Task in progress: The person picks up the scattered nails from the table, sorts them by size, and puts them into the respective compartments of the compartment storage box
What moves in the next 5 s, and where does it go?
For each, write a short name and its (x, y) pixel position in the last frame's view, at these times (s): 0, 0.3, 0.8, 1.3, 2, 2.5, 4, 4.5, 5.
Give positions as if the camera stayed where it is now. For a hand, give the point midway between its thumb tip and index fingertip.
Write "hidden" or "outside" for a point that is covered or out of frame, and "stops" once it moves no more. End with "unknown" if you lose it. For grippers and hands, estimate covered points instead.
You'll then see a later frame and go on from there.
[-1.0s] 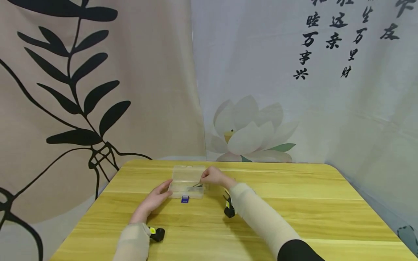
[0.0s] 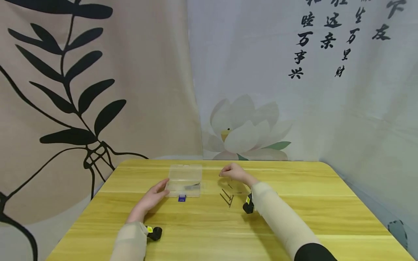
long dark nail: (231, 201) (231, 201) (231, 201) (232, 201) (232, 202) (231, 200) (224, 171) (218, 170) (203, 169)
right hand: (216, 175) (225, 181) (230, 194) (230, 195) (229, 195) (229, 193) (223, 165) (218, 164) (203, 164)

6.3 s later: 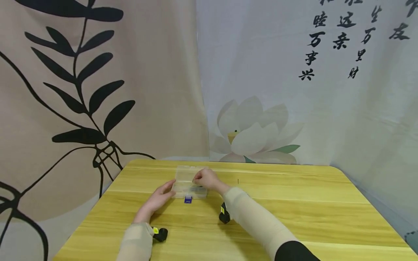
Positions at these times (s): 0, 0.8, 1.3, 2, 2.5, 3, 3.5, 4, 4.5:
right hand: (190, 182) (223, 177) (234, 191) (232, 203) (232, 202) (231, 198) (232, 193) stops

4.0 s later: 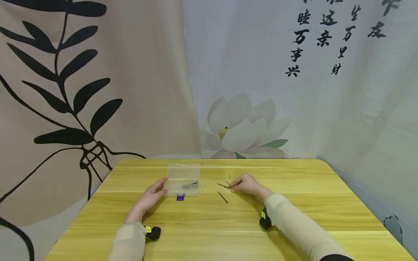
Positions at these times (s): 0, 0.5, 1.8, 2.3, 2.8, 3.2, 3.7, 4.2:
long dark nail: (223, 186) (223, 185) (224, 175) (224, 164) (224, 164) (217, 164) (202, 168) (189, 177)
right hand: (226, 188) (225, 188) (227, 170) (227, 160) (226, 160) (219, 160) (202, 164) (189, 172)

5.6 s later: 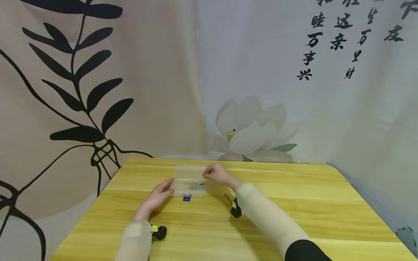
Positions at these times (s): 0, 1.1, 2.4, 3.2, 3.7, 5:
long dark nail: (229, 199) (229, 199) (229, 195) (228, 196) (229, 196) (228, 179)
right hand: (200, 176) (229, 204) (232, 199) (230, 200) (230, 196) (230, 180)

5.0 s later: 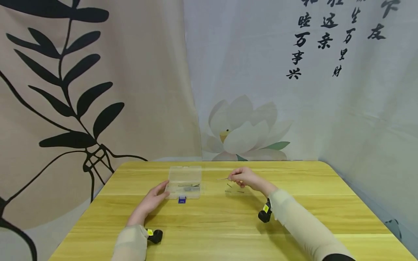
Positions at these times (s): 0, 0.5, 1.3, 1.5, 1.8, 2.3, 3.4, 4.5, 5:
long dark nail: (223, 179) (221, 167) (200, 170) (196, 171) (190, 176) (184, 181) (184, 185) hidden hidden
right hand: (225, 179) (222, 166) (201, 169) (197, 171) (192, 175) (186, 180) (188, 177) (238, 186) (238, 191)

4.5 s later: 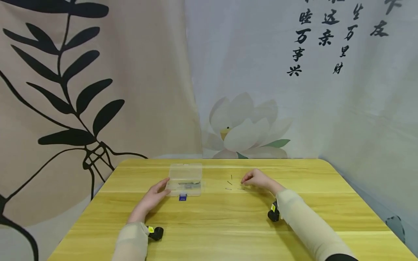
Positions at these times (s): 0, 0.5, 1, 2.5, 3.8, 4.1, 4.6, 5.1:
small thin nail: (241, 189) (242, 189) (243, 190) (240, 170) (226, 171) (215, 172) (206, 176) (198, 183)
right hand: (238, 183) (239, 188) (239, 189) (235, 168) (221, 170) (211, 171) (201, 176) (195, 184)

